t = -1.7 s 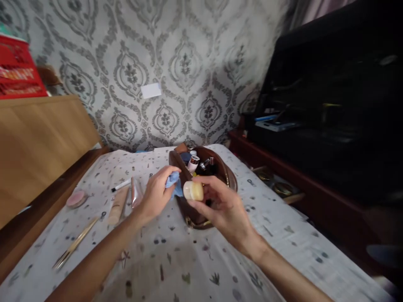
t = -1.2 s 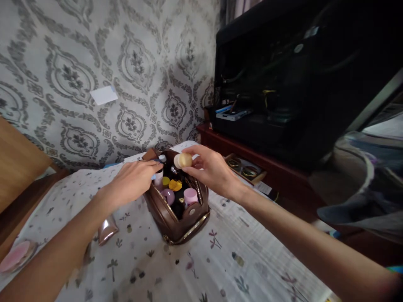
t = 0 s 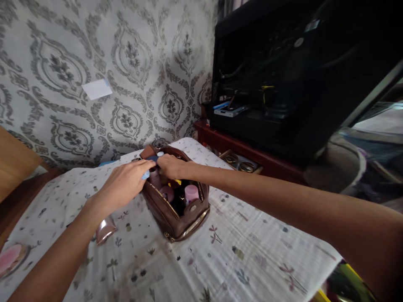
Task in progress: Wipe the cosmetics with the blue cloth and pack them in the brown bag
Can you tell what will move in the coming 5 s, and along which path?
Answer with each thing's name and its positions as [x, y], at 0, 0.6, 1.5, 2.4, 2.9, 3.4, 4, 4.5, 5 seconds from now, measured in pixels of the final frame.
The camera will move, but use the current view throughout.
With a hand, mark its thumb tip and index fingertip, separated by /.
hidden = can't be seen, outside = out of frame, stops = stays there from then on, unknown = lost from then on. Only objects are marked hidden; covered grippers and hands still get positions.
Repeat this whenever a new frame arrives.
blue cloth: [145, 175] [147, 173] [117, 226] [150, 217] [149, 220] [150, 219] [149, 218] [150, 220] [151, 221]
red lip gloss tube: hidden hidden hidden hidden [159, 172] [159, 152] [169, 153] hidden hidden
brown leather cosmetics bag: [176, 195] [179, 194] [165, 202] [173, 179] [174, 183] [174, 186] [172, 187] [173, 189] [173, 191]
left hand: [138, 176]/[155, 164] [142, 175]/[157, 163] [113, 225]/[131, 198] [146, 224]/[165, 198] [147, 224]/[164, 199] [142, 224]/[164, 198] [151, 222]/[164, 196] [146, 224]/[163, 197] [141, 233]/[163, 198]
right hand: [164, 176]/[160, 172] [195, 163]/[188, 169] [174, 205]/[170, 211] [170, 194]/[171, 200] [165, 166]/[160, 169] [165, 143]/[167, 140] [175, 151]/[172, 154] [174, 153]/[173, 157] [171, 152]/[169, 157]

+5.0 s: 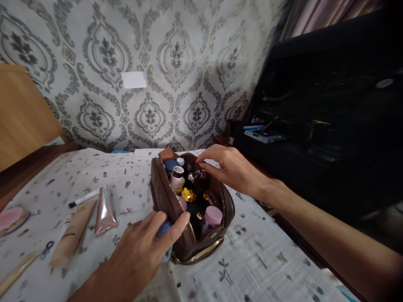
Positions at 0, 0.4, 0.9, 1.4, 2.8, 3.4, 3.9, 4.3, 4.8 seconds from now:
blue cloth: [165, 235] [130, 268] [42, 244] [9, 220] outside outside outside outside outside
round powder jar with pink lid: [11, 220] [11, 220] [11, 220] hidden [118, 245] [127, 243] [118, 249] [118, 247] [116, 260]
left hand: [148, 243]/[186, 214] [114, 266]/[142, 231] [39, 255]/[56, 229] [10, 226]/[20, 212] outside/[65, 299] outside/[91, 287] outside/[77, 291] outside outside/[79, 296]
right hand: [202, 162]/[197, 167] [177, 224]/[160, 232] outside outside outside/[98, 277] outside/[94, 289] outside/[98, 262] outside/[95, 264] outside/[83, 277]

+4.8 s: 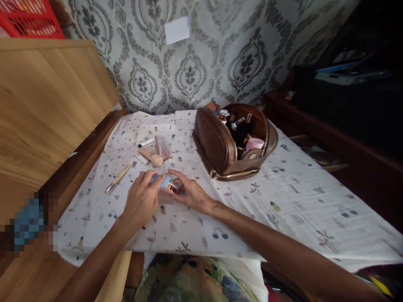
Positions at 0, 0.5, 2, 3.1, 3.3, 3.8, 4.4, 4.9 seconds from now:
blue cloth: [162, 180] [158, 185] [164, 180] [174, 180] [178, 186] [170, 176] [163, 185] [170, 193]
round powder jar with pink lid: [169, 186] [169, 188] [176, 180] [187, 176] [189, 183] [185, 185] [178, 180] [180, 186]
left hand: [154, 187]/[166, 176] [153, 190]/[160, 178] [176, 187]/[171, 165] [177, 203]/[191, 197] [176, 209]/[191, 207] [162, 192]/[172, 190] [169, 181]/[169, 171] [182, 199]/[183, 172]
right hand: [169, 195]/[166, 170] [167, 194]/[165, 185] [175, 177]/[173, 180] [189, 163]/[181, 173] [188, 164]/[176, 176] [187, 164]/[172, 176] [180, 184]/[179, 168] [187, 171]/[179, 160]

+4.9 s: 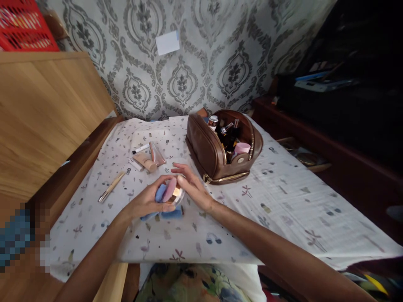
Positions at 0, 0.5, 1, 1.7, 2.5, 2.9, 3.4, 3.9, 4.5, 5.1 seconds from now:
blue cloth: [162, 200] [162, 183] [161, 187] [162, 188] [160, 188] [161, 187] [160, 183] [160, 187] [162, 187] [157, 190]
round powder jar with pink lid: [173, 191] [172, 180] [168, 180] [169, 180] [168, 180] [172, 178] [174, 178] [170, 179] [173, 182] [168, 179]
left hand: [174, 205]/[175, 178] [172, 194]/[171, 164] [170, 187]/[170, 174] [173, 191]/[169, 170] [173, 193]/[167, 170] [173, 192]/[165, 164] [168, 187]/[164, 167] [171, 191]/[167, 168] [171, 194]/[170, 168] [170, 189]/[167, 170]
right hand: [177, 177]/[171, 166] [175, 179]/[172, 167] [169, 193]/[168, 170] [170, 185]/[168, 170] [169, 188]/[167, 169] [173, 178]/[171, 169] [176, 169]/[173, 173] [171, 184]/[170, 170] [173, 173]/[170, 178] [170, 187]/[169, 169]

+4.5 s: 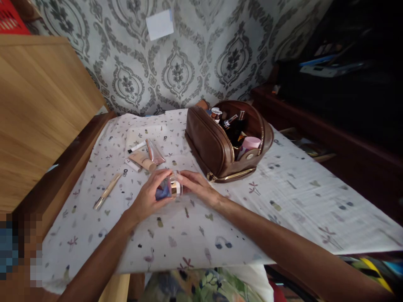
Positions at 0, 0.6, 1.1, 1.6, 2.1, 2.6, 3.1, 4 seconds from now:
blue cloth: [162, 191] [157, 195] [158, 196] [157, 198] [158, 196] [163, 195] [163, 195] hidden
round powder jar with pink lid: [175, 185] [170, 181] [171, 180] [171, 181] [173, 181] [172, 183] [177, 188] [289, 121]
left hand: [174, 197]/[171, 169] [172, 193]/[167, 171] [173, 196]/[164, 167] [172, 195]/[166, 170] [171, 193]/[165, 166] [173, 194]/[168, 169] [176, 200]/[175, 173] [217, 152]/[225, 138]
right hand: [175, 175]/[172, 180] [172, 191]/[169, 170] [174, 188]/[170, 168] [173, 189]/[170, 168] [174, 180]/[171, 174] [175, 178]/[170, 177] [177, 169]/[173, 185] [302, 118]/[291, 126]

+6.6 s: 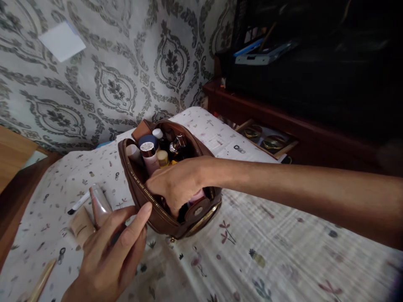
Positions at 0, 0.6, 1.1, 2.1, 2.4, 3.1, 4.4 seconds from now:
blue cloth: hidden hidden hidden [121, 247] [104, 259] hidden hidden
short white cosmetic stick: [71, 238] [71, 238] [71, 238] [71, 238] [71, 238] [71, 238] [114, 262]
left hand: [137, 227]/[147, 205] [137, 227]/[149, 205] [134, 227]/[142, 208] [121, 259]/[130, 246] [106, 258]/[107, 263] [75, 267]/[82, 248] [83, 297]/[90, 287]
right hand: [176, 216]/[173, 211] [166, 216]/[164, 206] [168, 162]/[167, 186] [186, 287]/[176, 291] outside [98, 282]/[99, 277] outside/[102, 271]

